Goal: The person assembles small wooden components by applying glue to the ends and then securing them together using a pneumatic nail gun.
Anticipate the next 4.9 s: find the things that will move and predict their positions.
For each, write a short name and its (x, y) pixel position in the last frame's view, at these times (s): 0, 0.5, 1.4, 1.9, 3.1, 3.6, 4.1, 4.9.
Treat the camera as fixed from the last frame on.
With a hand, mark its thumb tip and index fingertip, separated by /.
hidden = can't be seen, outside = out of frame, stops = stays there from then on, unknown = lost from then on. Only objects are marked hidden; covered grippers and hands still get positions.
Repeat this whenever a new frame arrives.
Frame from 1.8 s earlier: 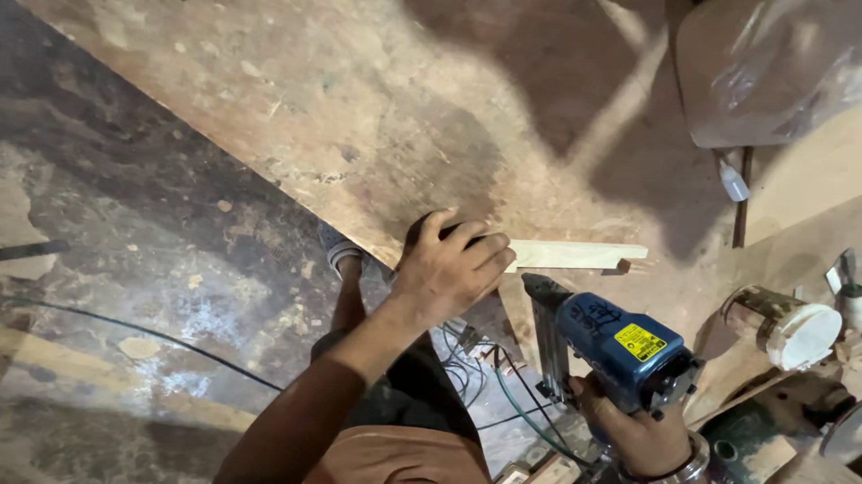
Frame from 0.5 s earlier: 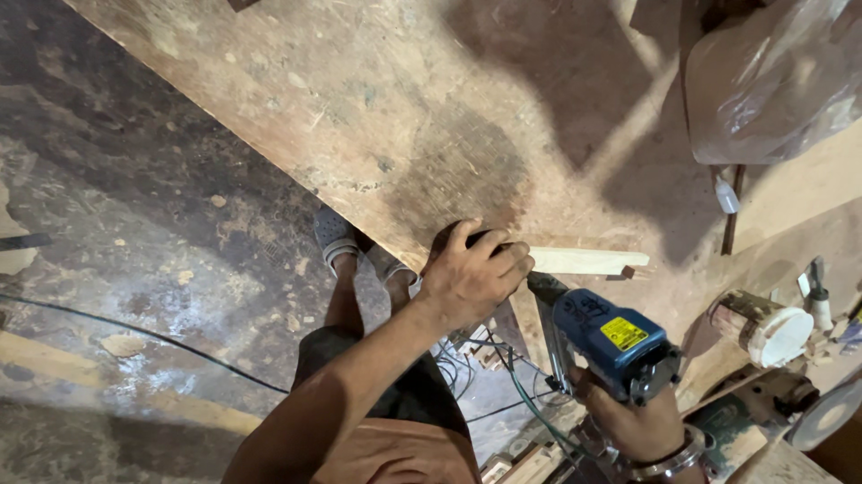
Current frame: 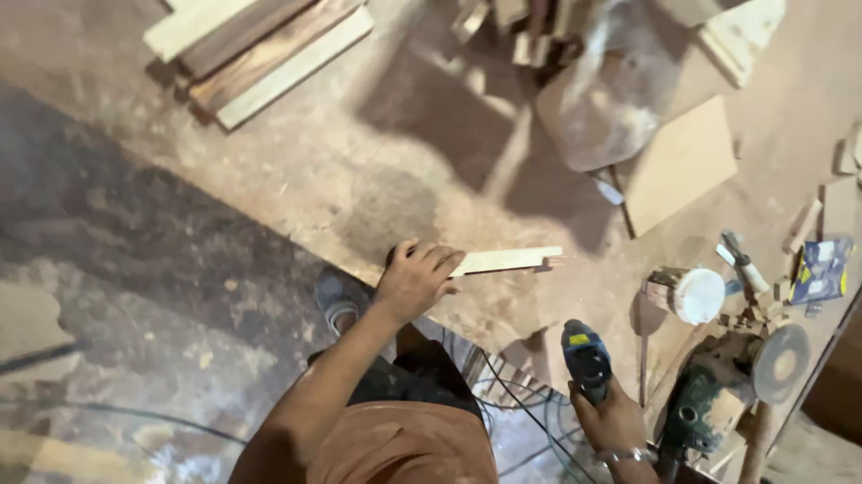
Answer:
blue pneumatic nail gun: (587, 363) (578, 316) (566, 327) stops
long pale wooden strip: (488, 261) (483, 268) (496, 244) stops
small wooden block: hidden hidden hidden hidden (659, 329) (627, 385) (589, 361) (579, 351)
wooden glue spreader stick: (644, 360) (644, 360) (644, 360) (644, 360) (644, 360) (644, 360) (642, 377) (685, 369)
left hand: (455, 289)/(460, 255) (445, 287)/(433, 259) (516, 337)/(499, 310) (515, 331)/(503, 309) (683, 377)/(712, 330) (624, 405)/(627, 369) (588, 373)/(589, 345) (578, 360)/(576, 332)
right hand: (571, 386)/(597, 389) (558, 330)/(611, 314) (521, 269)/(520, 252) (650, 342)/(655, 318) (627, 332)/(627, 315) (637, 396)/(643, 385) (646, 392)/(640, 377) (694, 396)/(692, 377)

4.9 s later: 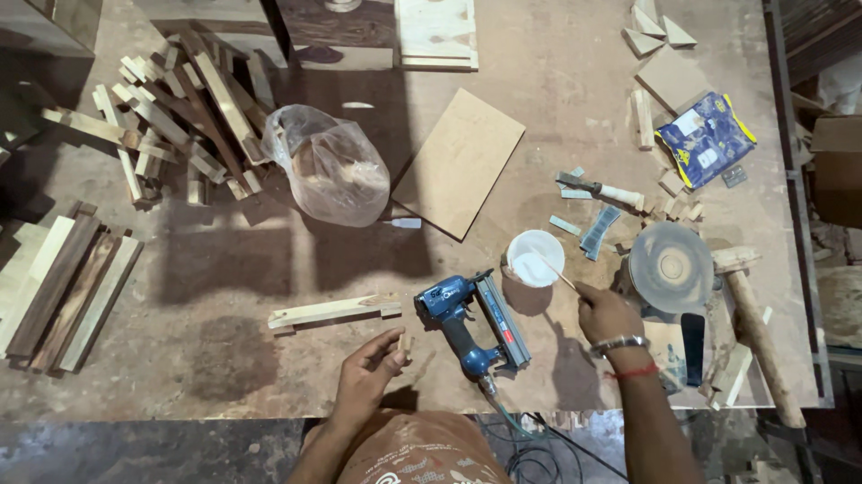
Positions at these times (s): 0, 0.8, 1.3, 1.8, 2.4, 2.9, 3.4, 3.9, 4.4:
small wooden block: (404, 346) (406, 341) (407, 321) (396, 329) (387, 324) (390, 324) (387, 319) (391, 318) (380, 316)
wooden glue spreader stick: (566, 281) (566, 318) (530, 336) (447, 342) (432, 364) (436, 327) (438, 359) (557, 317) (561, 310)
left hand: (398, 355)/(399, 331) (402, 350)/(403, 327) (391, 331)/(408, 305) (380, 343)/(400, 313) (378, 343)/(389, 309) (376, 345)/(392, 310) (379, 339)/(386, 304) (383, 338)/(383, 302) (373, 332)/(371, 298)
right hand: (582, 300)/(575, 284) (574, 339)/(571, 326) (538, 372)/(533, 352) (461, 373)/(455, 348) (462, 389)/(458, 361) (460, 358)/(460, 331) (473, 387)/(463, 362) (559, 333)/(564, 315) (565, 333)/(571, 314)

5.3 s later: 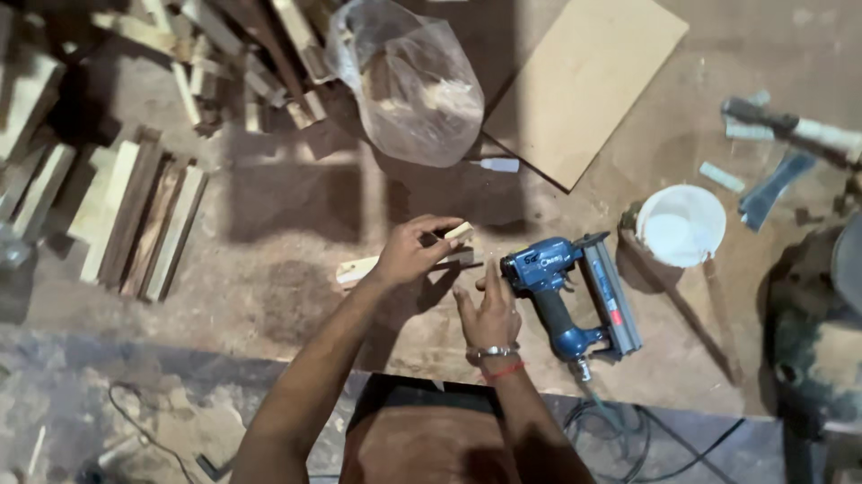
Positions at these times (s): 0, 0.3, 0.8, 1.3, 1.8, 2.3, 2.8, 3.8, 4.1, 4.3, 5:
long pale wooden strip: (370, 269) (370, 269) (404, 278) (405, 286) (395, 291) (398, 291) (411, 285) (414, 284) (414, 285) (414, 285) (390, 296)
small wooden block: (457, 231) (472, 235) (477, 259) (466, 257) stops
left hand: (452, 242)/(459, 222) (466, 245)/(473, 228) (468, 269)/(477, 252) (458, 268)/(464, 252) (454, 277)/(460, 257) (454, 279)/(459, 261) (467, 276)/(468, 259) stops
right hand: (458, 293)/(486, 261) (473, 266)/(497, 242) (481, 270)/(489, 258) (471, 269)/(480, 256) (471, 271)/(472, 248) (472, 271)/(472, 247) (474, 270)/(475, 247) (477, 269)/(477, 249) (477, 270)/(479, 247) (489, 292)/(502, 260) (567, 308)/(583, 276)

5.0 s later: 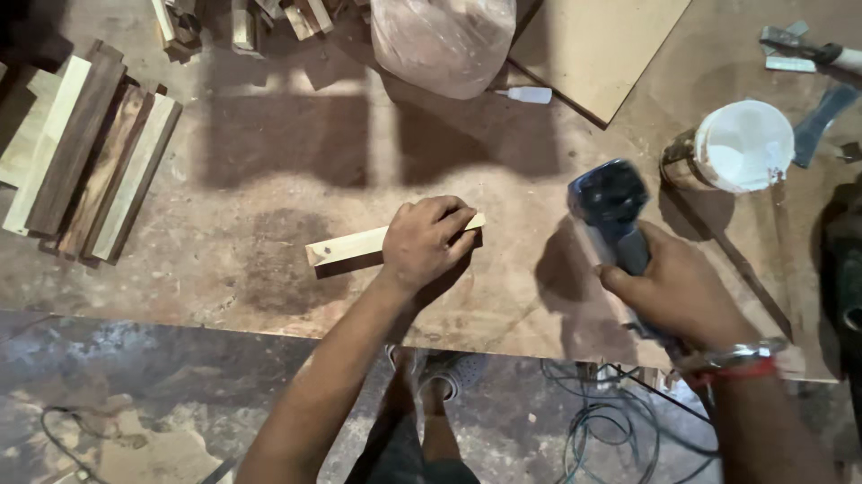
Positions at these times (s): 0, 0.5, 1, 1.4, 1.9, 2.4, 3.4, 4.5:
blue pneumatic nail gun: (617, 235) (573, 237) (563, 244) (564, 241) (561, 245) (560, 240) (559, 241) (570, 254)
right hand: (605, 275)/(619, 238) (552, 279)/(566, 278) (541, 286)/(556, 284) (545, 284)/(555, 282) (537, 284)/(555, 286) (541, 283)/(551, 284) (537, 280)/(553, 287) (541, 304)/(553, 304)

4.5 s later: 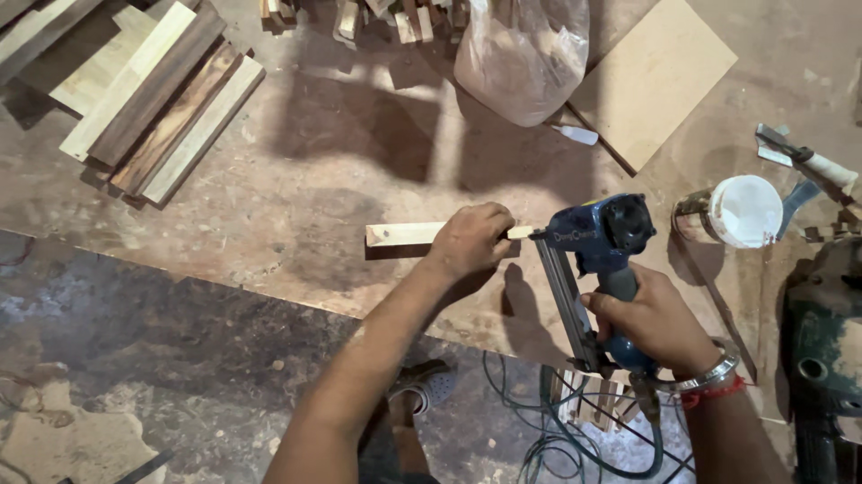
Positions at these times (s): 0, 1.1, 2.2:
blue pneumatic nail gun: (601, 269) (604, 270) (619, 304)
long pale wooden strip: (434, 234) (436, 235) (468, 347)
small wooden block: (521, 233) (520, 234) (504, 347)
left hand: (507, 242)/(510, 226) (507, 242)/(510, 228) (463, 373)/(475, 300)
right hand: (590, 301)/(597, 303) (593, 299)/(601, 297) (582, 310)/(640, 280)

